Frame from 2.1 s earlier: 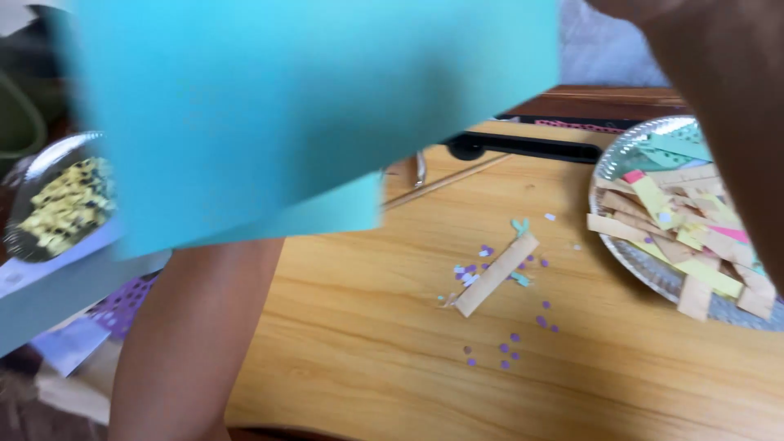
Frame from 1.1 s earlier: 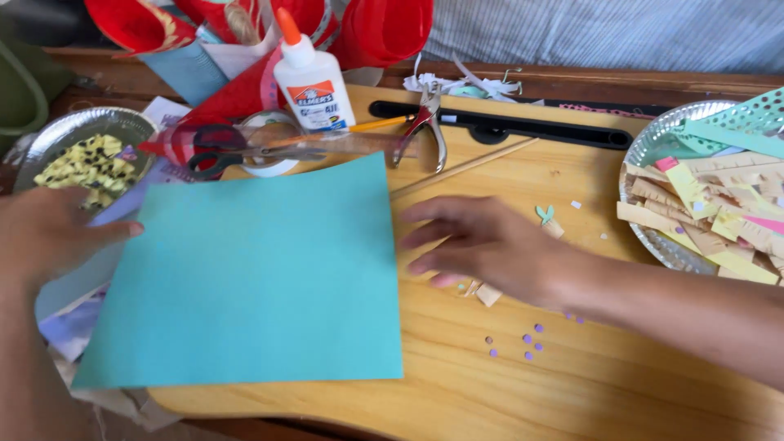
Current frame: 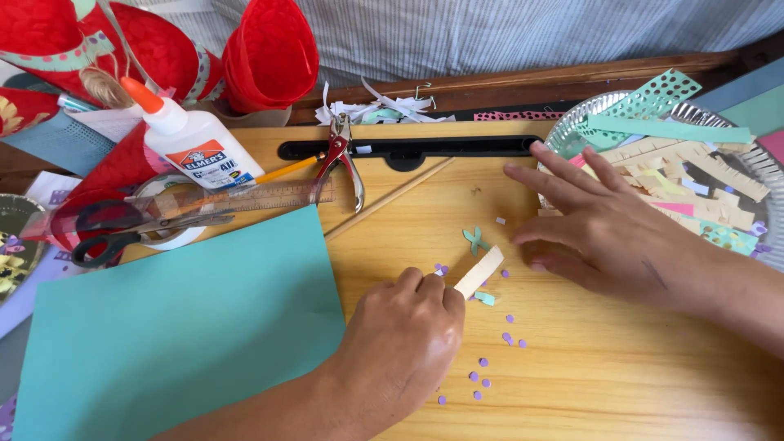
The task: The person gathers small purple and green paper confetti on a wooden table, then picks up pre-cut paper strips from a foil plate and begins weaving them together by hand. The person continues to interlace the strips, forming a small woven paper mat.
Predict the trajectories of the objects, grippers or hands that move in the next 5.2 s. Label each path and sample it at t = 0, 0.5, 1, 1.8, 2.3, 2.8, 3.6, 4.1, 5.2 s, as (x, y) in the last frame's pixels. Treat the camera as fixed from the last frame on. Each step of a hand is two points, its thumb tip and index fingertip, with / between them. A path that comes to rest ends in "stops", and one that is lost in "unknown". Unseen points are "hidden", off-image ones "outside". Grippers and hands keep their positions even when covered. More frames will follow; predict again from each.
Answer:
beige paper strip: (475, 276) (473, 257) (544, 160) (611, 142) (586, 155) stops
purple and green paper confetti: (492, 331) (492, 331) (492, 331) (492, 331) (492, 331) (492, 331) (445, 305) (467, 319) (483, 306)
left hand: (423, 314)/(433, 321) (429, 298)/(424, 303) (489, 198)/(499, 203) (563, 134)/(577, 146) (489, 134)/(487, 150) (496, 289)/(511, 204) (383, 223)/(421, 160) (445, 247)/(477, 177) (497, 415)/(469, 261)
right hand: (537, 258)/(522, 249) (531, 258)/(527, 253) (697, 144)/(688, 122) (697, 147)/(691, 144) (743, 158)/(722, 126) (703, 185)/(721, 115) (478, 426)/(461, 281) (502, 430)/(480, 288) (521, 411)/(517, 285)

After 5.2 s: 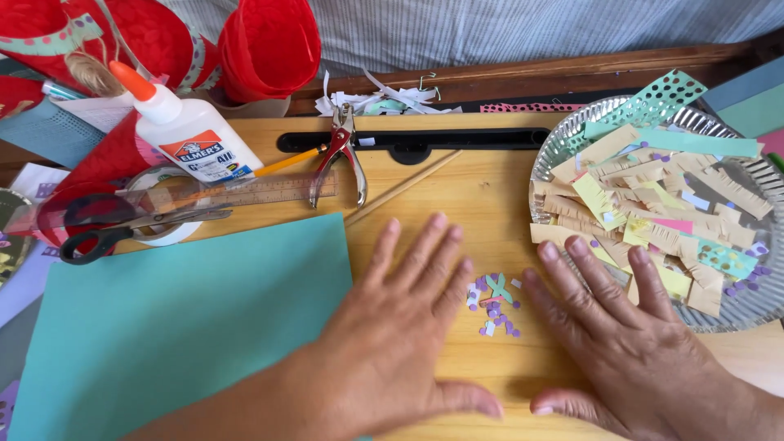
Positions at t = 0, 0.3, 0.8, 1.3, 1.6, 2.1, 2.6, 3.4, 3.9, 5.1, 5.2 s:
purple and green paper confetti: (492, 304) (496, 311) (491, 313) (488, 314) (481, 310) (485, 312) (478, 318) (479, 322) (487, 315) (487, 308) (484, 304)
left hand: (507, 414)/(477, 257) (503, 432)/(494, 273) outside/(410, 301) (469, 300)/(451, 280) (457, 258)/(456, 256) (456, 253)/(453, 253) (448, 251)/(452, 255) (445, 248)/(454, 250) (446, 248)/(454, 252) (465, 347)/(494, 307) (472, 331)/(488, 256)
right hand: (530, 410)/(527, 282) (524, 418)/(506, 286) (592, 380)/(536, 327) (506, 328)/(486, 288) (488, 324)/(473, 292) (505, 299)/(468, 296) (492, 321)/(483, 318) (490, 315)/(491, 331) (653, 193)/(659, 198) (556, 326)/(515, 277) (538, 331)/(514, 237)

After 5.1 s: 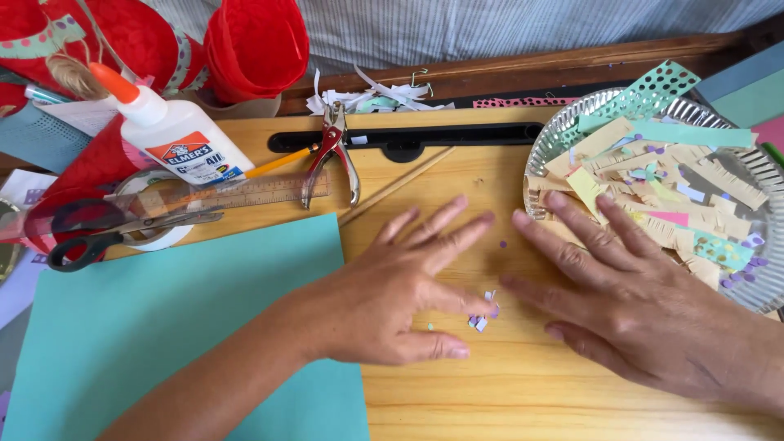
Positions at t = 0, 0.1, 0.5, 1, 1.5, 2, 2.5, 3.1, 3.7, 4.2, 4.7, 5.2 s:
purple and green paper confetti: (484, 314) (481, 310) (477, 313) (477, 313) (483, 325) (479, 326) (480, 326) (470, 319) (482, 302) (482, 302) (482, 302) (468, 313)
left hand: (462, 354)/(491, 312) (468, 338)/(484, 259) (453, 292)/(471, 231) (458, 376)/(478, 310) (459, 438)/(490, 310) (414, 336)/(470, 335) (428, 294)/(455, 310) (441, 259)/(454, 267) (442, 263)/(455, 264) stops
right hand: (555, 330)/(512, 281) (537, 336)/(511, 240) (539, 403)/(484, 295) (537, 440)/(482, 311) (514, 401)/(482, 293) (506, 358)/(482, 321) (495, 361)/(480, 315) (476, 325)/(469, 327) (537, 262)/(542, 263) (708, 186)/(685, 173) (690, 174)/(698, 169) (512, 336)/(469, 300)

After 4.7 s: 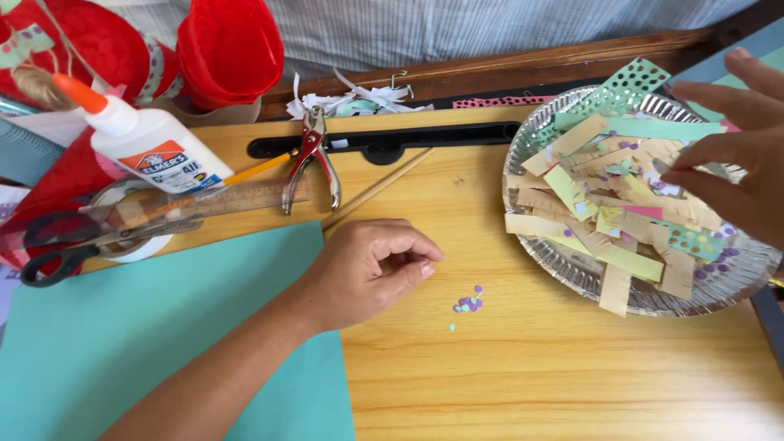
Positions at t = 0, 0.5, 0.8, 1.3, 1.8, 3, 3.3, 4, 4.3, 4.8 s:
purple and green paper confetti: (468, 303) (456, 316) (455, 317) (448, 324) (445, 317) (454, 310) (443, 317) (445, 331) (449, 329) (452, 331)
right hand: (667, 171)/(675, 166) (500, 338)/(456, 304) (474, 315)/(440, 311) (456, 315)/(455, 324) (451, 308)/(462, 307) (529, 333)/(485, 299) (493, 332)/(440, 292) (459, 336)/(428, 324) (468, 332)/(442, 323) (466, 346)/(448, 329)

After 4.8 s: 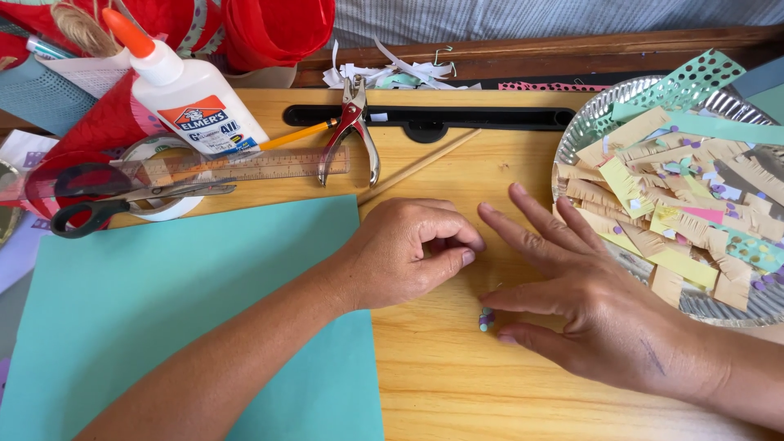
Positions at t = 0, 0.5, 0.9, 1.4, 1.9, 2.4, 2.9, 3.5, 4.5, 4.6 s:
left hand: (468, 252)/(478, 257) (469, 254)/(479, 256) (468, 252)/(472, 260) (467, 254)/(478, 256) (466, 254)/(480, 253) (469, 250)/(476, 253) (464, 248)/(446, 259) (461, 248)/(465, 260) (464, 252)/(477, 252) (463, 252)/(477, 252)
right hand: (500, 335)/(482, 316) (489, 325)/(482, 327) (490, 302)/(493, 310) (722, 207)/(718, 201) (743, 204)/(755, 193) (643, 273)/(563, 259) (529, 282)/(462, 307) (486, 305)/(496, 314) (742, 225)/(745, 218) (753, 219)/(762, 214)

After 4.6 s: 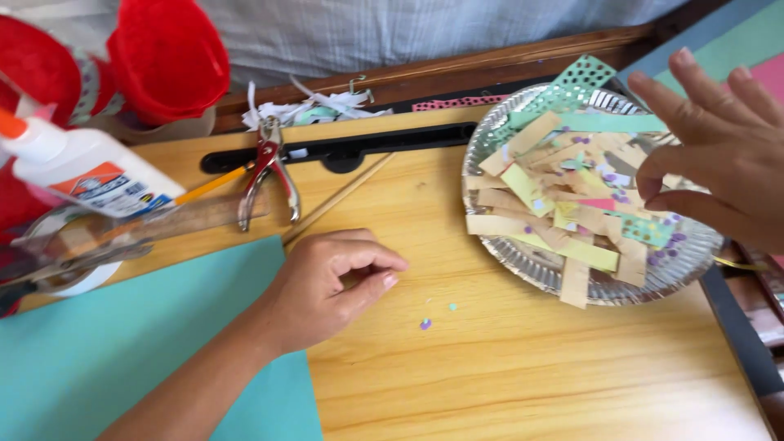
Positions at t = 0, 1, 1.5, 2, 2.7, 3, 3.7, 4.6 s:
purple and green paper confetti: (426, 323) (422, 324) (422, 331) (483, 274) (564, 196) (609, 179) stops
left hand: (394, 275)/(408, 272) (393, 274)/(406, 272) (395, 274)/(408, 269) (383, 268)/(363, 284) (394, 275)/(404, 277) (392, 275)/(405, 270) (395, 270)/(402, 276) (394, 275)/(379, 282)
right hand: (650, 200)/(658, 194) (471, 346)/(417, 317) (440, 332)/(428, 333) (429, 317)/(454, 329) (564, 195)/(564, 175) (605, 173)/(616, 155) (429, 319)/(446, 308) (440, 305)/(443, 292)

